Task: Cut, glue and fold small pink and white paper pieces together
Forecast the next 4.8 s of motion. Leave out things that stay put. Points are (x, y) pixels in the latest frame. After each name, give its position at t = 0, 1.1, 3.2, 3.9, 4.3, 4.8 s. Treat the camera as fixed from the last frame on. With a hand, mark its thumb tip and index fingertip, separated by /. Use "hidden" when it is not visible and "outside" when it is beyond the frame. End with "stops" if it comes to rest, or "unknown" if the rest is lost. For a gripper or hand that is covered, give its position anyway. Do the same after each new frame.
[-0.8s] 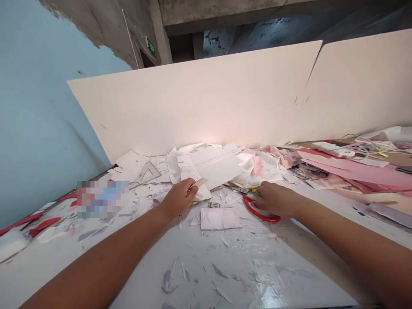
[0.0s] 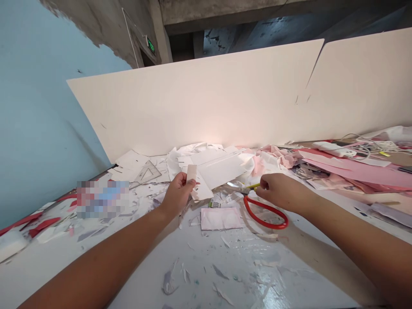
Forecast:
scissors with red and yellow handles: (256, 199) (252, 187) (260, 181) (251, 189) stops
small white paper strip: (192, 174) (205, 183) (236, 193) (229, 205) (225, 203) (199, 183)
left hand: (195, 179)/(192, 183) (206, 190)/(203, 192) (202, 192)/(201, 188) (198, 190)/(200, 192) (222, 207)/(223, 204) (201, 180)/(198, 179)
right hand: (257, 191)/(266, 193) (253, 178)/(253, 189) (246, 185)/(253, 177) (237, 195)/(244, 182) (236, 193)/(243, 181) (239, 207)/(252, 189)

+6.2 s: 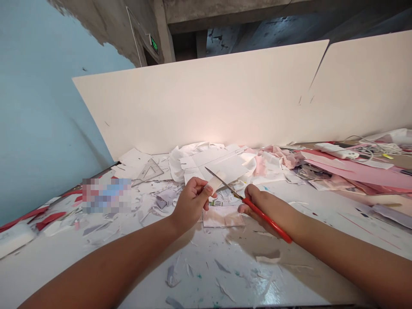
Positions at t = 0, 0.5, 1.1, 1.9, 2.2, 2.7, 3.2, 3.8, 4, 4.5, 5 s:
scissors with red and yellow handles: (247, 201) (258, 193) (273, 195) stops
pale pink rectangular paper pouch: (223, 216) (223, 216) (223, 216) (231, 206) (228, 206) (231, 210) (234, 216) stops
small green printed card: (218, 203) (218, 203) (233, 196) (239, 190) (239, 188) (248, 190) (234, 195) stops
left hand: (211, 185)/(206, 188) (212, 188)/(206, 193) (220, 215)/(226, 207) (218, 212)/(216, 196) (217, 199)/(215, 193) (218, 200)/(217, 194) (221, 200)/(218, 195) (222, 204)/(219, 195) (224, 213)/(221, 194) (229, 217)/(224, 193) (231, 216)/(225, 192)
right hand: (239, 207)/(253, 205) (259, 196)/(264, 193) (235, 199)/(237, 207) (243, 195)/(249, 201) (245, 189)/(248, 198) (252, 191)/(263, 197) (241, 194)/(252, 202) (239, 196)/(251, 207) (239, 197)/(245, 208) (238, 198)/(236, 199) (236, 195)/(234, 196)

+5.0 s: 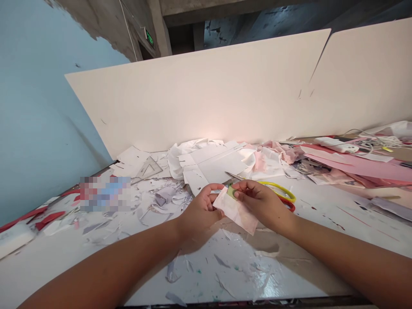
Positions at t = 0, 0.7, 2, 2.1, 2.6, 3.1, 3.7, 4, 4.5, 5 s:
pale pink rectangular paper pouch: (235, 210) (235, 207) (232, 206) (232, 207) (230, 212) (230, 213) (224, 204) (225, 204) (225, 205) (230, 212)
small green printed card: (231, 191) (232, 187) (228, 190) (227, 189) (224, 196) (223, 197) hidden hidden hidden (224, 196)
left hand: (230, 212)/(224, 188) (232, 206)/(233, 204) (232, 205)/(232, 200) (231, 206)/(232, 200) (223, 195)/(226, 198) (224, 195)/(229, 201) (221, 191)/(226, 193) (220, 191)/(225, 191) (218, 192)/(223, 191) (223, 194)/(224, 193)
right hand: (235, 191)/(233, 192) (237, 189)/(237, 191) (233, 193)/(233, 195) (233, 193)/(233, 194) (229, 198)/(227, 199) (230, 198)/(228, 203) (224, 213)/(221, 196) (224, 216)/(220, 195) (226, 213)/(221, 198) (230, 198)/(229, 198)

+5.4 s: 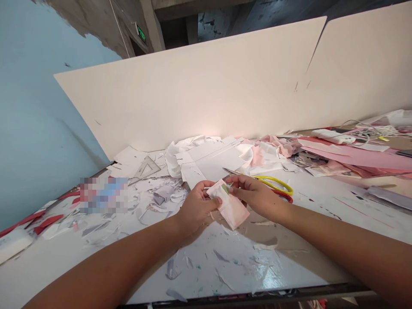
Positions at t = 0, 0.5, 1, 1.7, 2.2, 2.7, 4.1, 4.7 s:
pale pink rectangular paper pouch: (229, 204) (226, 204) (224, 209) (228, 208) (229, 215) (240, 224) (218, 185) (220, 187)
small green printed card: (225, 189) (231, 188) (233, 197) hidden hidden hidden hidden hidden
left hand: (223, 198)/(216, 187) (223, 195)/(221, 183) (223, 197)/(226, 188) (225, 197)/(226, 190) (224, 198)/(222, 200) (229, 210)/(226, 208) (211, 191)/(211, 183) (212, 192)/(213, 185)
right hand: (229, 189)/(226, 186) (229, 190)/(227, 188) (232, 206)/(224, 191) (229, 194)/(227, 191) (227, 196)/(226, 198) (227, 200)/(228, 200) unknown

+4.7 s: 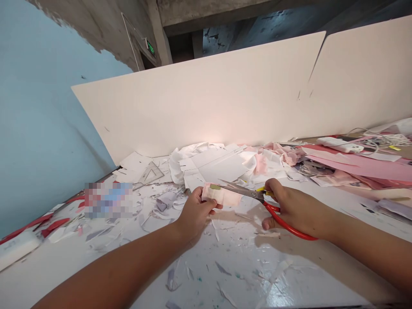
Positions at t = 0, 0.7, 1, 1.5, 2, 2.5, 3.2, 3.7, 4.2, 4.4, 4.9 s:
scissors with red and yellow handles: (264, 199) (262, 201) (261, 203) (260, 204) (262, 204) (261, 204) (262, 205) (260, 206) (261, 206) (261, 206) (256, 209)
pale pink rectangular paper pouch: (222, 196) (224, 198) (225, 198) (227, 199) (228, 200) (228, 201) stops
left hand: (214, 201)/(215, 193) (218, 199)/(216, 196) (219, 201)/(218, 196) (221, 201)/(220, 197) (222, 203)/(220, 198) (221, 202)/(221, 198) (221, 204)/(221, 198) stops
right hand: (261, 219)/(270, 198) (260, 218)/(267, 199) (258, 221)/(266, 203) (256, 216)/(267, 208) (261, 210)/(272, 209) (258, 221)/(268, 206) (260, 221)/(268, 208) (256, 217)/(270, 213) (258, 212)/(270, 213) (259, 212)/(270, 214) (253, 223)/(258, 212)

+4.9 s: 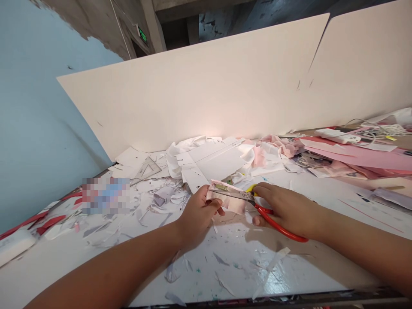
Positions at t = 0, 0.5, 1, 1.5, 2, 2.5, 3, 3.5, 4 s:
scissors with red and yellow handles: (254, 201) (256, 200) (258, 200) (266, 181) (271, 179) (274, 180) stops
pale pink rectangular paper pouch: (227, 197) (228, 199) (229, 200) (222, 193) (220, 190) (221, 186) (224, 187) stops
left hand: (220, 199)/(220, 195) (222, 201)/(220, 200) (222, 201)/(220, 201) (217, 197)/(217, 191) (215, 200)/(218, 190) (219, 194)/(223, 189) (224, 192)/(224, 189) (222, 190)/(222, 189) (220, 191)/(220, 187)
right hand: (251, 215)/(256, 204) (252, 213)/(263, 206) (258, 206)/(269, 206) (261, 186)/(278, 192) (270, 185)/(282, 188) (256, 185)/(256, 169) (231, 190)/(234, 181) (231, 199)/(233, 182) (233, 196)/(239, 178)

